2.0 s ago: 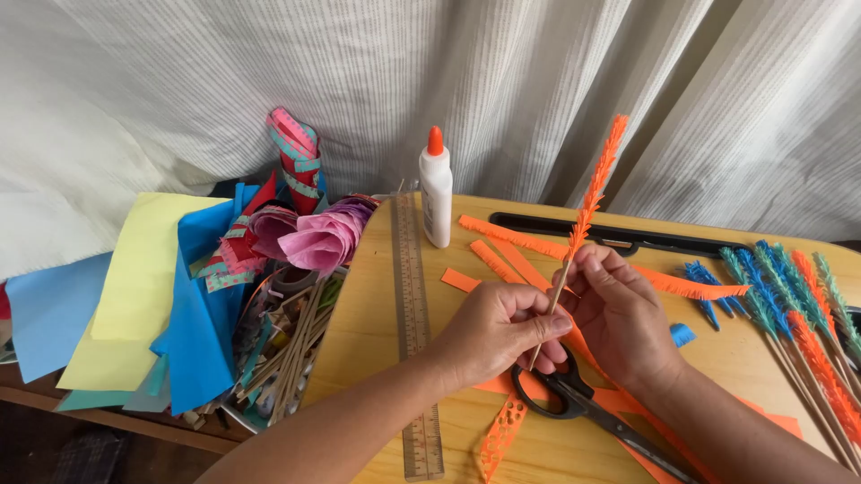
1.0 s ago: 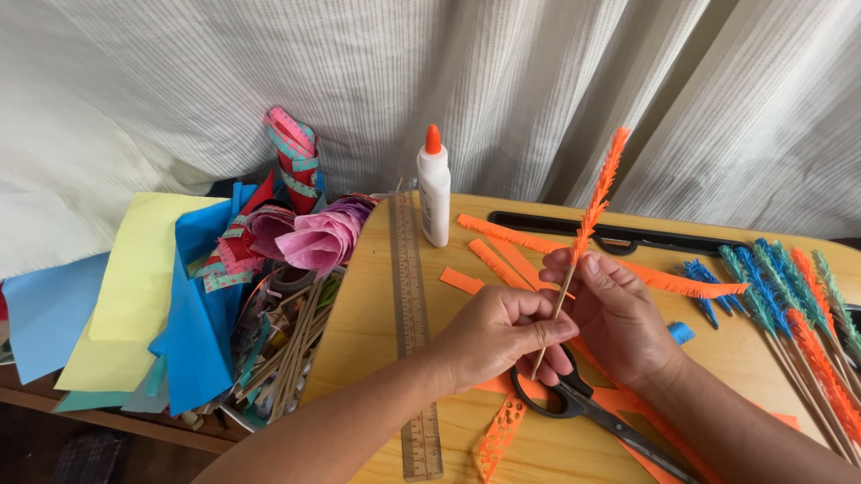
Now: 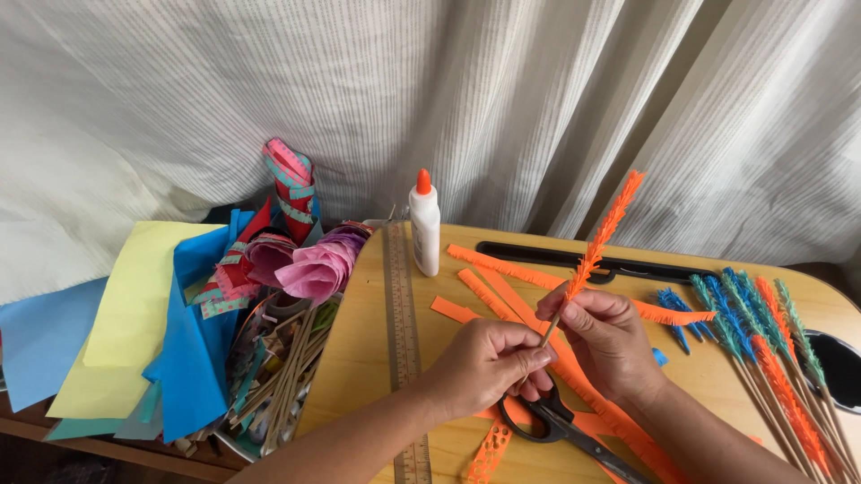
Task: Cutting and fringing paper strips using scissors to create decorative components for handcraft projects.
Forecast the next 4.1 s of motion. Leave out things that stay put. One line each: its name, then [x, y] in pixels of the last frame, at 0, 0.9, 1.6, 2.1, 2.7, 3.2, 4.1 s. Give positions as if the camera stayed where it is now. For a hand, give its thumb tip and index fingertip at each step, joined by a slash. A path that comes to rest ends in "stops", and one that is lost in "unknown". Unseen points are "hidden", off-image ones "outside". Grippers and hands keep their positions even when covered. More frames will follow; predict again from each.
skewer wrapped in orange fringe: [583, 273] [584, 265] [579, 266] [586, 264] [577, 263] [774, 309] [686, 293]
left hand: [552, 353]/[549, 372] [546, 347]/[549, 343] [552, 348]/[550, 347] [545, 352]/[541, 357] [544, 346]/[542, 351] [628, 329]/[622, 332] [620, 380]/[609, 369]
right hand: [566, 313]/[565, 306] [554, 310]/[539, 292] [557, 309]/[536, 290] [565, 303]/[542, 290] [557, 301]/[554, 295] [529, 395]/[551, 368] [704, 374]/[753, 344]

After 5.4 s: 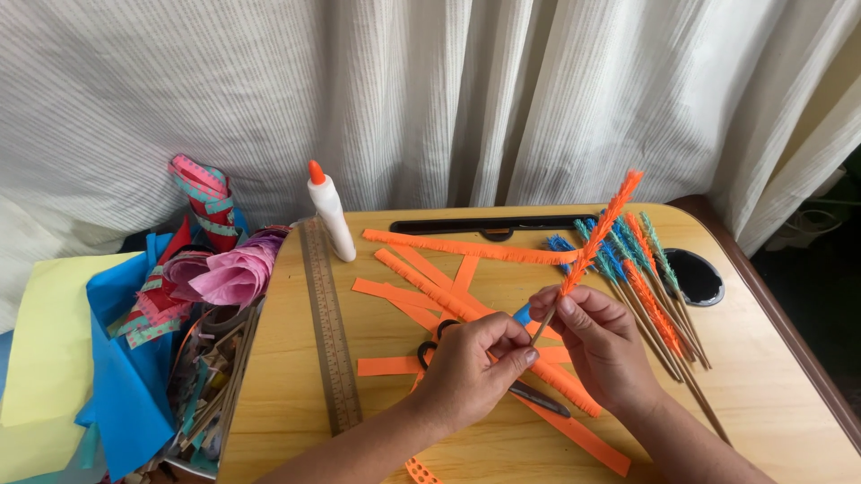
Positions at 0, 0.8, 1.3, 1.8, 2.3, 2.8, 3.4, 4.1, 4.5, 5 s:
skewer wrapped in orange fringe: [581, 266] [582, 270] [573, 268] [576, 273] [570, 261] [565, 262] [567, 262] [543, 248] [529, 268] [506, 282]
left hand: [534, 353]/[527, 353] [529, 351]/[519, 350] [528, 353]/[518, 348] [533, 363]/[520, 352] [538, 365]/[531, 356] [544, 373]/[540, 362] [540, 368]/[542, 370] [537, 357]/[529, 355] [514, 317]/[512, 321] [510, 315]/[510, 307]
right hand: [564, 305]/[548, 308] [618, 285]/[600, 286] [581, 295]/[576, 298] [544, 322]/[557, 309] [552, 316]/[548, 296] [553, 322]/[543, 301] [555, 320]/[542, 309] [530, 332]/[526, 320] [528, 338]/[519, 321] [515, 349]/[500, 342]

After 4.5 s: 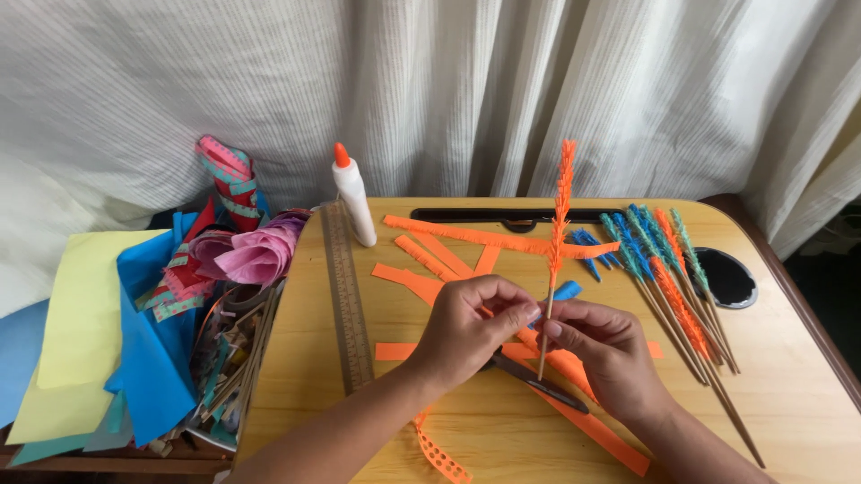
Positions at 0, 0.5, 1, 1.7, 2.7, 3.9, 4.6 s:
skewer wrapped in orange fringe: [556, 259] [529, 273] [554, 253] [744, 274] [733, 286] [696, 296] [696, 296]
fringed orange paper strip: [500, 239] [500, 239] [500, 239] [500, 239] [500, 239] [500, 239] [471, 238]
left hand: [538, 308]/[536, 312] [534, 306]/[534, 298] [533, 301]/[533, 294] [537, 335]/[541, 318] [538, 331]/[543, 316] [413, 233]/[407, 218] [425, 254]/[425, 249]
right hand: [550, 331]/[541, 313] [536, 341]/[520, 333] [560, 321]/[548, 304] [747, 315]/[740, 305] [732, 317]/[734, 311] [574, 292]/[576, 296] [514, 260]/[504, 235]

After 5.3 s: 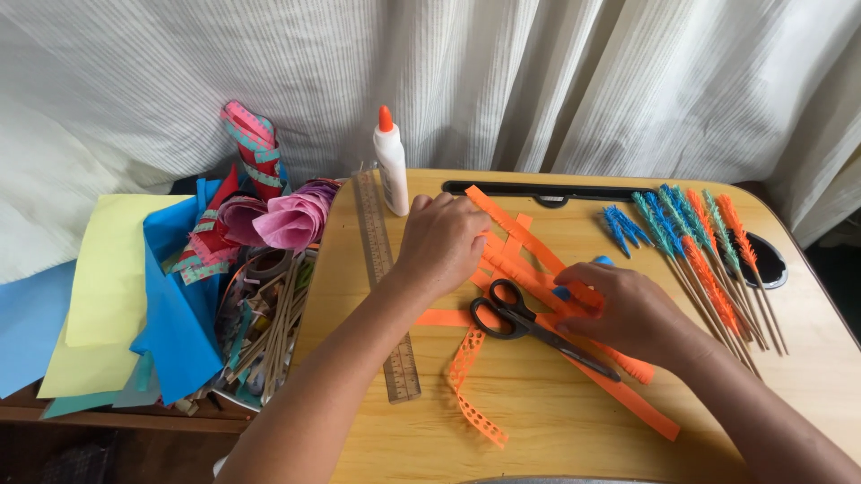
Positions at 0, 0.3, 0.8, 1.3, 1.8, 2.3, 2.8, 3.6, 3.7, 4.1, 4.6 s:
black-handled scissors: [533, 328] [533, 328] [533, 328] [534, 332] [535, 331] [535, 299] [455, 140] [438, 129] [447, 131] [404, 120] [293, 141]
fringed orange paper strip: [535, 246] [542, 252] [594, 228] [593, 238] [596, 229] stops
fringed orange paper strip: [552, 298] [555, 291] [599, 252] [584, 265] [576, 248] stops
plain orange paper strip: [527, 270] [527, 270] [527, 270] [527, 270] [527, 270] [527, 270] [527, 270] [503, 227] [509, 229] [491, 247] [523, 188]
orange strip with punched holes: [467, 351] [467, 351] [467, 351] [467, 351] [467, 351] [467, 351] [467, 351] [482, 314] [487, 323] [489, 347] [528, 353]
left hand: [475, 240]/[484, 232] [485, 249]/[493, 234] [479, 236]/[473, 245] [491, 302]/[513, 327] [487, 311]/[496, 308] [499, 310]/[499, 294] [482, 181]/[473, 159] [469, 172]/[435, 148] [480, 178]/[447, 152] [453, 156]/[409, 119] [378, 134]/[341, 155]
right hand: [567, 327]/[560, 282] [562, 309]/[560, 299] [610, 257]/[608, 257] [607, 273]/[602, 258] [548, 356]/[550, 334] [563, 313]/[555, 289] [525, 282]/[513, 264] [493, 219]/[513, 208] [501, 210]/[518, 200] [481, 252]/[493, 233] [780, 190]/[749, 162]

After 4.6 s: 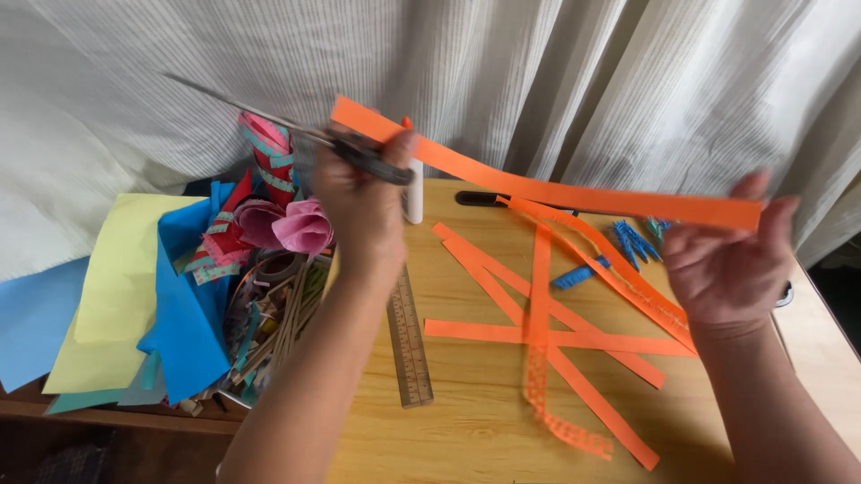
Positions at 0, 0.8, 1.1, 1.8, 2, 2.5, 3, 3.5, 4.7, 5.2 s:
black-handled scissors: [323, 140] [479, 203] [471, 199] [528, 231] [556, 257] [581, 286] [582, 293] stops
plain orange paper strip: [545, 192] [697, 286] [690, 295] [704, 320] [711, 321] [736, 323] [730, 329] [727, 333] stops
left hand: [409, 135]/[372, 154] [556, 227]/[527, 208] [542, 212]/[517, 201] [576, 263]/[542, 234] [568, 291]/[551, 277] [564, 319]/[568, 292] [567, 321]/[565, 291] [570, 331]/[570, 306] [566, 334]/[560, 320] [569, 335]/[567, 314]
right hand: [791, 203]/[761, 175] [624, 243]/[608, 242] [612, 246]/[599, 245] [583, 268]/[583, 266] [603, 260]/[601, 261] [641, 257]/[640, 263] [635, 265]/[637, 267] [632, 270]/[637, 271] [628, 273]/[632, 278] [635, 268]/[640, 271]

